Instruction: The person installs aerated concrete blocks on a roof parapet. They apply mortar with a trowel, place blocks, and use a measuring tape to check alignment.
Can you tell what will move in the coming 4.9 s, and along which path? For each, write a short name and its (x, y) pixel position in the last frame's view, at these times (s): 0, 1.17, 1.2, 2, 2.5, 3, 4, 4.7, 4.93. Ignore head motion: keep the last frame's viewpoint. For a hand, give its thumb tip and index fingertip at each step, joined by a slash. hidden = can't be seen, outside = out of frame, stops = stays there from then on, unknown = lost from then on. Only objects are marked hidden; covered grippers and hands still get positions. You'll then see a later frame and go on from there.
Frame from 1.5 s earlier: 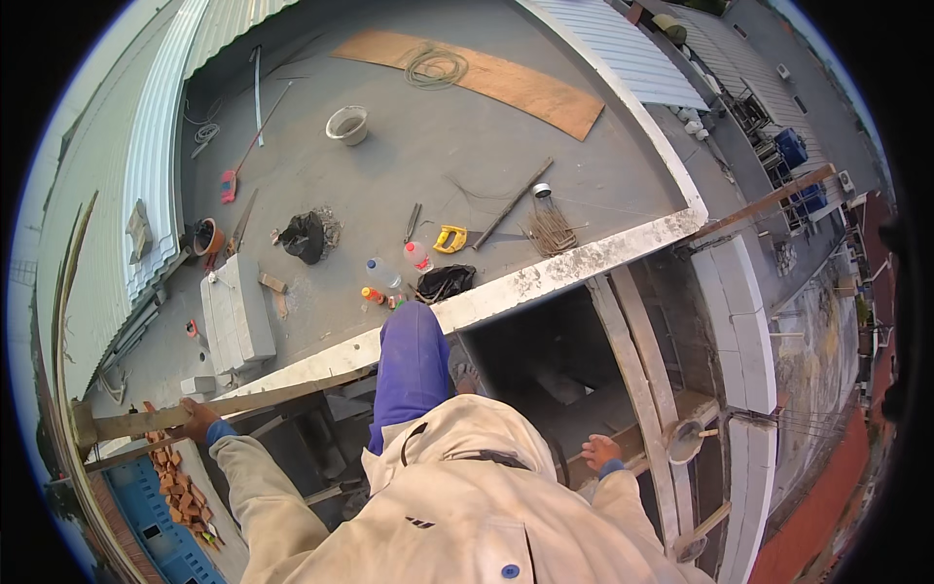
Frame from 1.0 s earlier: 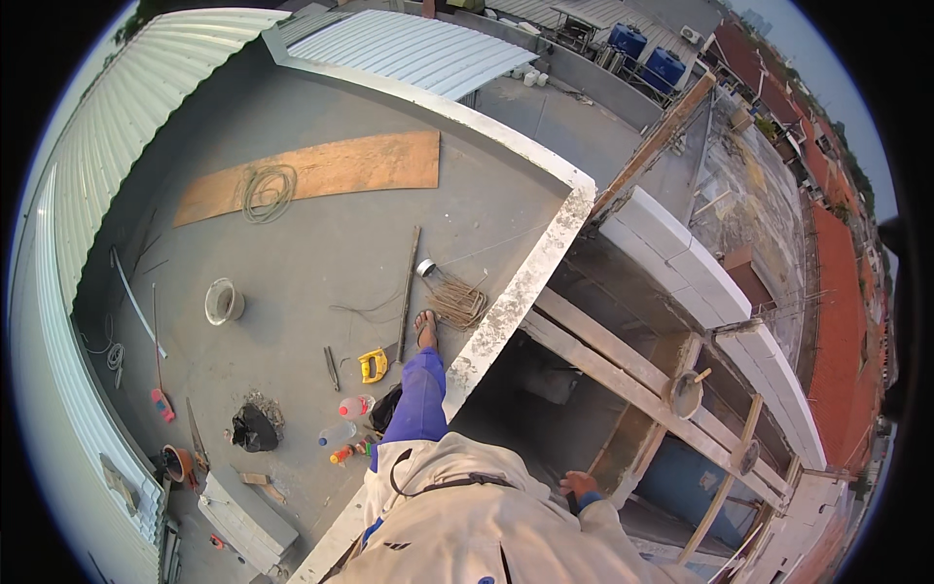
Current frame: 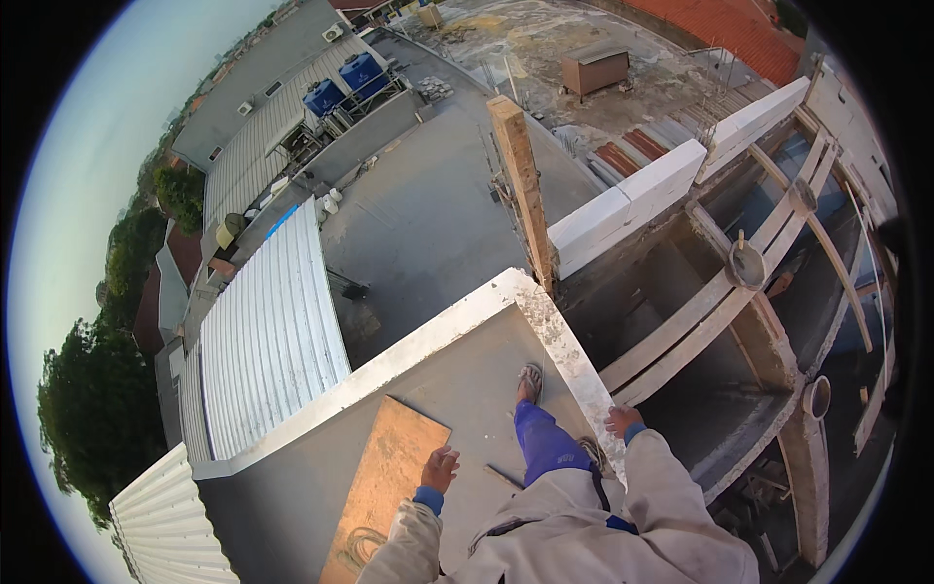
thin white guide string: hidden (515, 322) (510, 326) (514, 306) (529, 298) (513, 281) (540, 252) (529, 287) (514, 283)
left hand: (454, 453)/(449, 447) (514, 268)/(521, 274) (516, 269)/(522, 276) (447, 277)/(444, 282) (486, 286)/(487, 291) (505, 264)/(507, 266) (507, 267)/(511, 270) (498, 272)/(499, 276) (503, 285)/(506, 286)
right hand: (608, 405)/(606, 410) (505, 331)/(505, 332) (496, 341)/(497, 341) (515, 305)/(520, 300) (507, 267)/(507, 263) (501, 291)/(500, 288) (551, 239)/(549, 243) (546, 276)/(542, 280) (520, 278)/(518, 276)

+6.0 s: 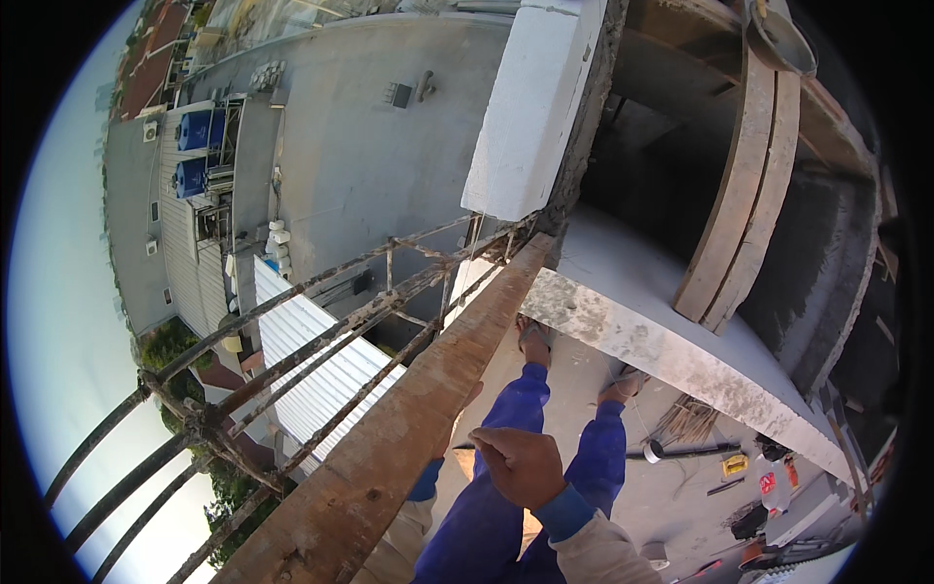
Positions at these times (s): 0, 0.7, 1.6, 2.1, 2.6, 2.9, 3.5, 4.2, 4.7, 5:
thin white guide string: (464, 444) (467, 434) (478, 445) (502, 309) (414, 293) (406, 290) (486, 320) (504, 381) (494, 351) (519, 335)
left hand: (405, 395)/(429, 364) (393, 391)/(404, 374) (431, 364)/(433, 364) (395, 383)/(394, 363) (408, 383)/(431, 360) (412, 362)/(425, 364) (413, 356)/(417, 368) (441, 392)/(450, 399) (509, 394)/(514, 366) (488, 371)/(504, 351)
right hand: (481, 444)/(477, 436) (480, 437)/(476, 429) (491, 442)/(487, 434) (538, 319)/(530, 314) (439, 309)/(440, 307) (434, 308)/(437, 306) (526, 334)/(525, 327) (516, 395)/(512, 383) (490, 349)/(495, 347) (519, 358)/(522, 358)

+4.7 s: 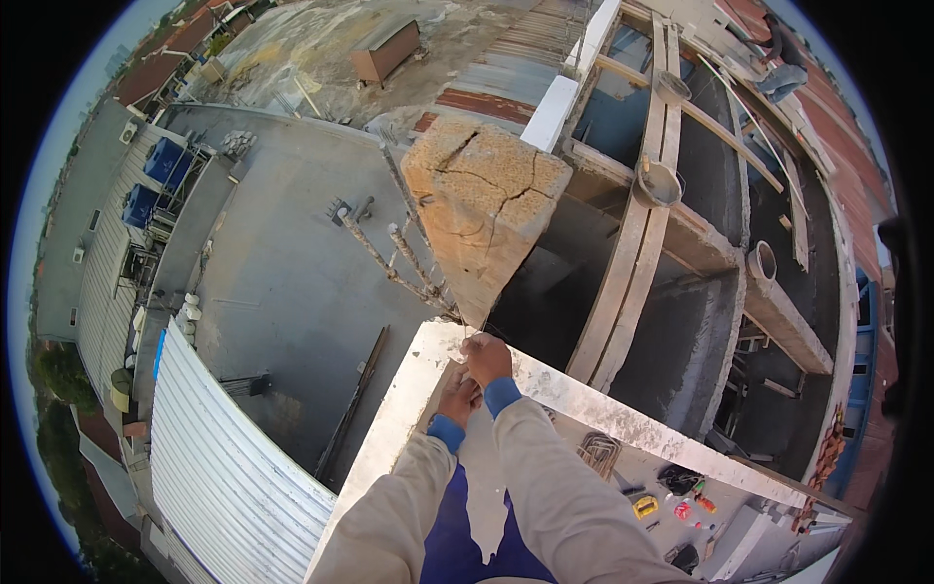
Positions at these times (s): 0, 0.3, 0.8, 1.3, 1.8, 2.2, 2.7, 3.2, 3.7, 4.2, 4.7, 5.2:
thin white guide string: (466, 347) (483, 335) (493, 325) (488, 320) (489, 318) (481, 318) (482, 321) (482, 321) (484, 321) (489, 326) (496, 325) (494, 338)
left hand: (473, 377)/(474, 362) (458, 365)/(466, 357) (496, 328)/(500, 329) (496, 339)/(493, 330) (492, 340)/(487, 338) (489, 348)/(484, 340) (490, 354)/(484, 344) (487, 350)/(484, 344) (486, 344)/(486, 336) (479, 335)/(477, 333) (502, 337)/(497, 333) (489, 332)/(492, 335)
right hand: (466, 342)/(465, 346) (486, 342)/(485, 347) (503, 344)/(504, 345) (514, 344)/(511, 344) (512, 333)/(511, 337) (499, 329)/(492, 329) (489, 324)/(493, 326) (491, 326)/(493, 318) (508, 329)/(509, 325) (518, 313)/(518, 316) (507, 344)/(502, 345) (498, 347)/(498, 353)

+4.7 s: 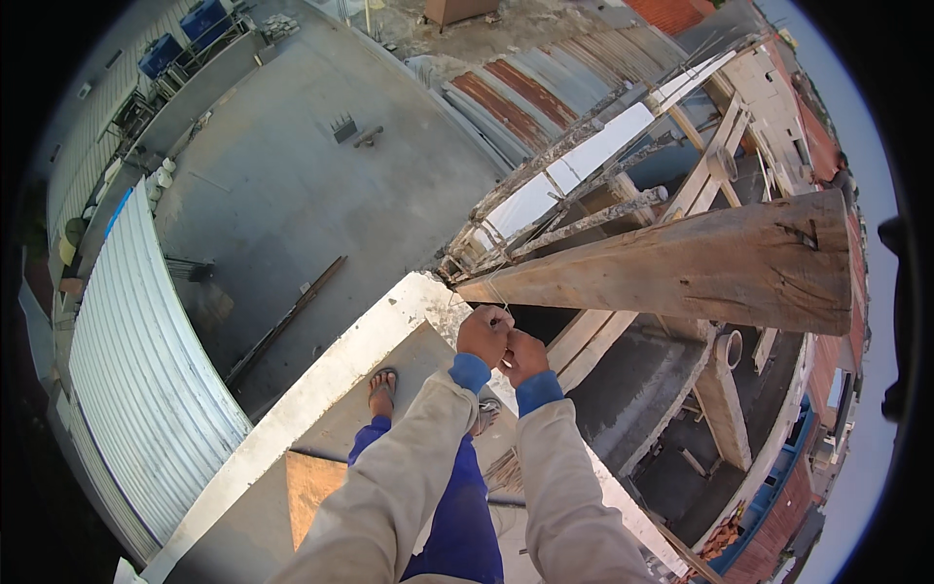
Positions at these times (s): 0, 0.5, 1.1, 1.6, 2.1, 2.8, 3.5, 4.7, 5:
thin white guide string: (504, 307) (499, 320) (490, 315) (460, 309) (480, 393) hidden hidden hidden hidden
left hand: (509, 322)/(504, 316) (498, 312)/(497, 316) (497, 305)/(481, 317) (461, 302)/(452, 302) (449, 282)/(437, 279) (482, 373)/(477, 333) (517, 486)/(511, 463) outside outside
right hand: (506, 330)/(499, 329) (500, 330)/(497, 337) (479, 321)/(481, 322) (470, 313)/(448, 322) (515, 504)/(503, 513) (330, 559)/(330, 554) outside/(365, 581) outside outside

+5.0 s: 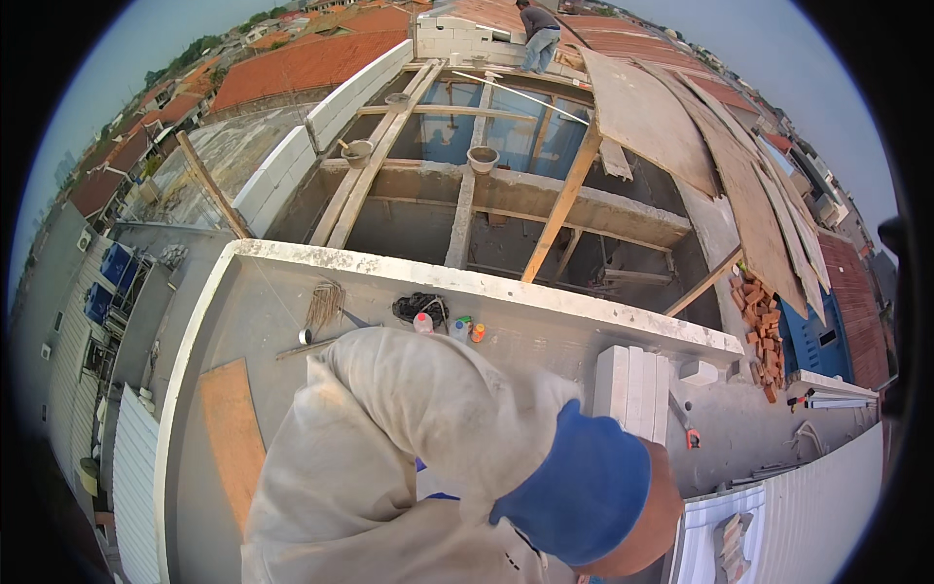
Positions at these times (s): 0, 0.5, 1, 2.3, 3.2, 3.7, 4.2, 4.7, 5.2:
white aerated concrete block: (610, 385) (610, 385) (610, 385) (605, 404) (637, 412) (651, 442) (635, 480) (623, 486) (611, 485)
left hand: (588, 561)/(588, 515) (708, 568)/(719, 533) (673, 459)/(659, 450) (593, 370)/(593, 357) (625, 391)/(633, 373) (632, 496)/(637, 480) (531, 528)/(528, 513) outside (391, 566)/(390, 566)
right hand: (576, 538)/(570, 537) (623, 546)/(617, 545) (515, 579)/(511, 581) (625, 459)/(636, 446) (629, 472)/(631, 471) (640, 452)/(660, 446) (631, 491)/(659, 477) (628, 497)/(658, 480) (605, 504)/(642, 479)

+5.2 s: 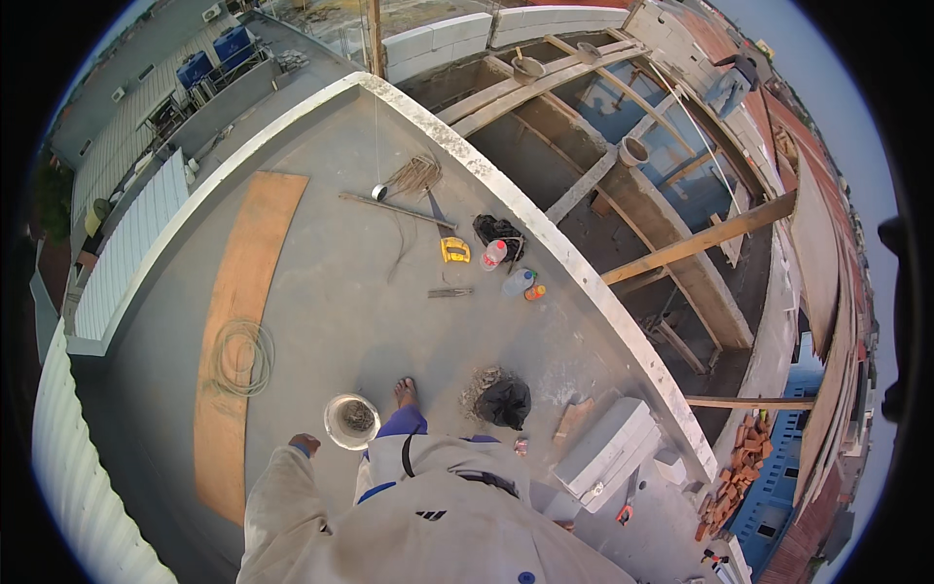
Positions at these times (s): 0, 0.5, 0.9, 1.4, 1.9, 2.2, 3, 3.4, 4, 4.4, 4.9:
white aerated concrete block: (555, 507) (539, 426) (572, 299) (608, 136) (587, 48) (579, 50) (624, 87) (629, 84) (624, 72) (624, 46) (599, 44)
left hand: (318, 446)/(317, 445) (390, 185)/(389, 177) (517, 261)/(551, 254) (565, 154)/(612, 152) (540, 58)/(564, 46) (528, 57)/(541, 36) (587, 103)/(585, 78) (605, 103)/(591, 86) (614, 94)/(598, 79) (611, 58)/(601, 47) (586, 46)/(596, 45)
right hand: (537, 519)/(579, 521) (513, 434)/(563, 441) (564, 330)/(622, 330) (622, 119)/(659, 119) (620, 50)/(624, 38) (610, 49)/(610, 30) (653, 85)/(647, 64) (657, 78)/(648, 59) (645, 64)/(631, 46) (643, 44)/(634, 33) (621, 54)/(630, 50)

